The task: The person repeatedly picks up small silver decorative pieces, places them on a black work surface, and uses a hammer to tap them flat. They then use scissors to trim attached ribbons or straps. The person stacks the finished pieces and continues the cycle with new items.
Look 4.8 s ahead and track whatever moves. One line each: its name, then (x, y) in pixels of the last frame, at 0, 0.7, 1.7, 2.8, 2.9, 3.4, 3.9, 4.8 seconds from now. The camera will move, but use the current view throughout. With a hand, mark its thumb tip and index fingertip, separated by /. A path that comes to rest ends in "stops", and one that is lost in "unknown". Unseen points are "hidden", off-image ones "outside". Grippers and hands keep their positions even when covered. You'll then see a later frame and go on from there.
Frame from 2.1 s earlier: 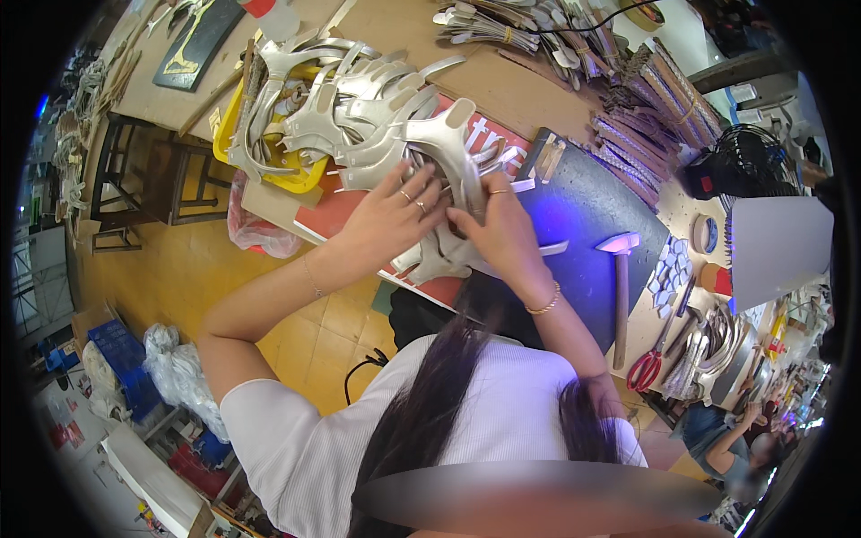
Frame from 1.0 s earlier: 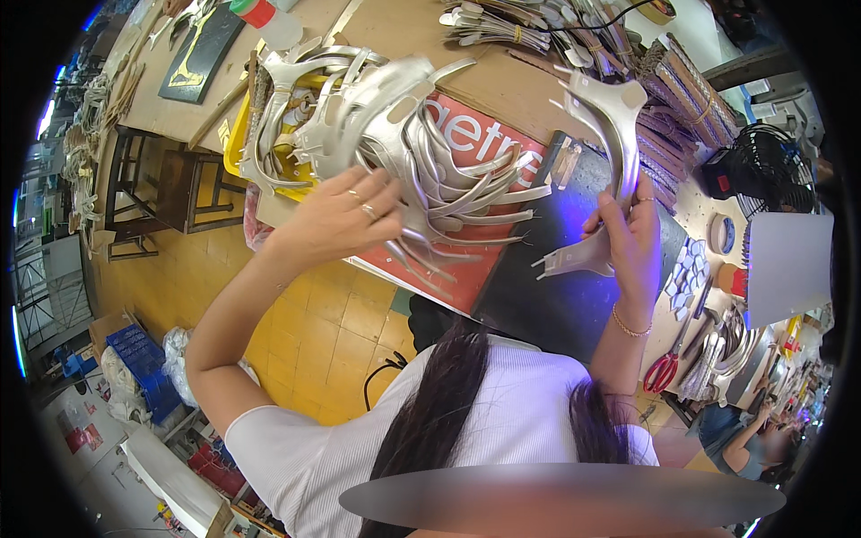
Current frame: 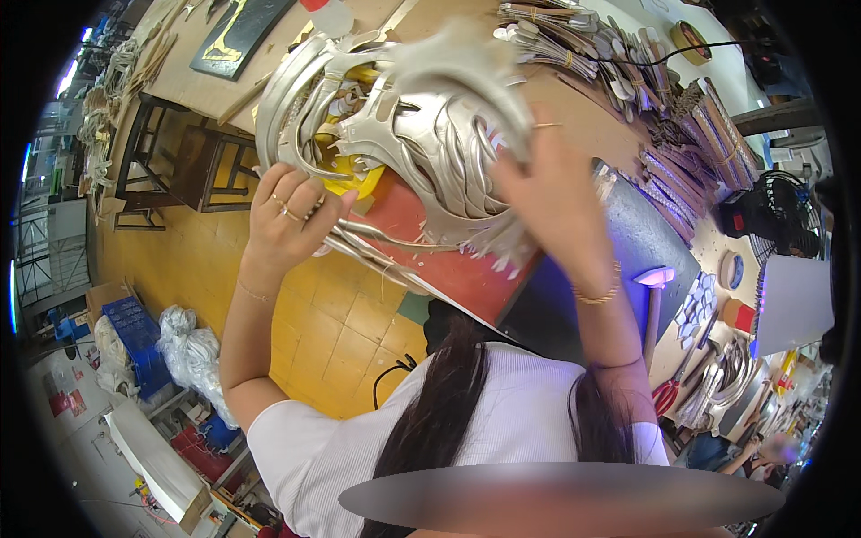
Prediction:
stack of silver shoe upper pieces: (509, 128) (626, 129) (450, 145) (541, 129) (524, 134) (487, 136) (472, 136) (479, 146)
bunch of curved silver shoe uppers: (280, 159) (364, 162) (309, 172) (376, 157) (374, 153) stops
left hand: (346, 196)/(328, 206) (394, 207)/(415, 195) (359, 221)/(373, 209) (393, 199)/(403, 191) (395, 195)/(403, 186) (393, 188)/(404, 180) (399, 190)/(416, 176) (406, 200)/(424, 193)
right hand: (498, 155)/(511, 128) (594, 125)/(597, 107) (443, 147)/(463, 122) (516, 134)/(530, 106) (507, 129)/(521, 105) (470, 125)/(496, 98) (463, 138)/(477, 96) (477, 150)/(491, 107)

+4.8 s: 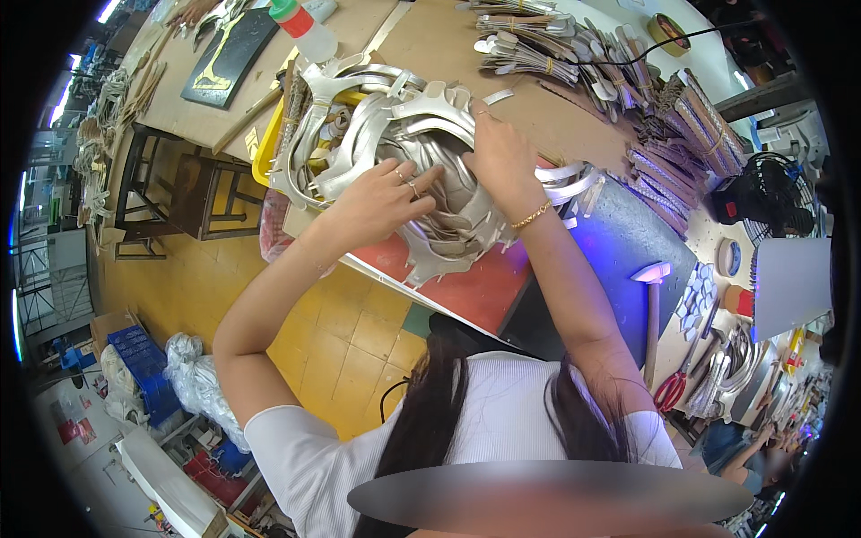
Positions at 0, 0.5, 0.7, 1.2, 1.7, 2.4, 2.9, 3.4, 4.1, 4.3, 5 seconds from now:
stack of silver shoe upper pieces: (468, 155) (577, 133) (582, 143) (509, 169) (560, 136) (474, 173) (459, 193) (469, 199) (629, 237) (601, 297) (581, 301)
bunch of curved silver shoe uppers: (363, 168) (371, 154) (369, 155) (383, 158) (362, 171) (355, 168) (360, 163) (358, 174) (325, 200) (333, 174) (438, 105)
left hand: (401, 213)/(418, 204) (407, 199)/(421, 189) (403, 204)/(418, 190) (419, 205)/(430, 196) (398, 220)/(406, 211) (398, 214)/(409, 206) (388, 216)/(403, 207) (388, 215)/(403, 206) (378, 238)/(390, 225) (391, 216)/(403, 202) (451, 127)/(489, 119)
right hand: (467, 158)/(477, 115) (550, 125)/(566, 81) (559, 141)/(573, 97) (500, 174)/(507, 131) (535, 131)/(553, 78) (451, 139)/(451, 121) (411, 173)/(434, 122) (429, 175)/(437, 115) (633, 278)/(649, 188) (606, 339)/(611, 254) (576, 340)/(593, 262)

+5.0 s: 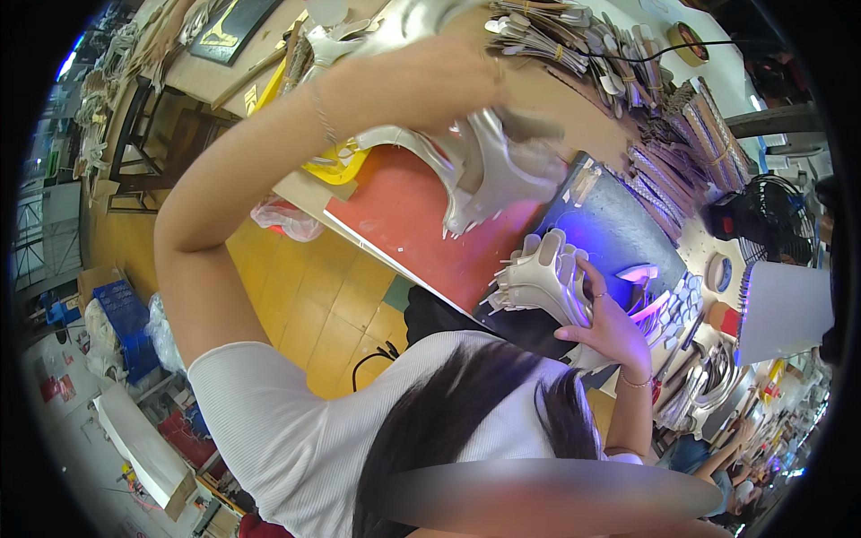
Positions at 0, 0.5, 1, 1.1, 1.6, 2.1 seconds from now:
bunch of curved silver shoe uppers: (437, 81) (443, 91) (414, 62) (398, 105) (399, 147) (401, 148)
single silver shoe upper piece: hidden hidden hidden hidden (454, 156) (501, 134)
left hand: (448, 104)/(487, 100) (415, 100)/(438, 71) (374, 78)/(395, 40) (371, 118)/(397, 88) (393, 179)/(411, 170) (411, 179)/(418, 173)
right hand: (553, 336)/(579, 259) (512, 197)/(521, 139) (472, 165)/(469, 144) (481, 177)/(477, 161) (446, 155)/(449, 141) (480, 119)/(482, 119)

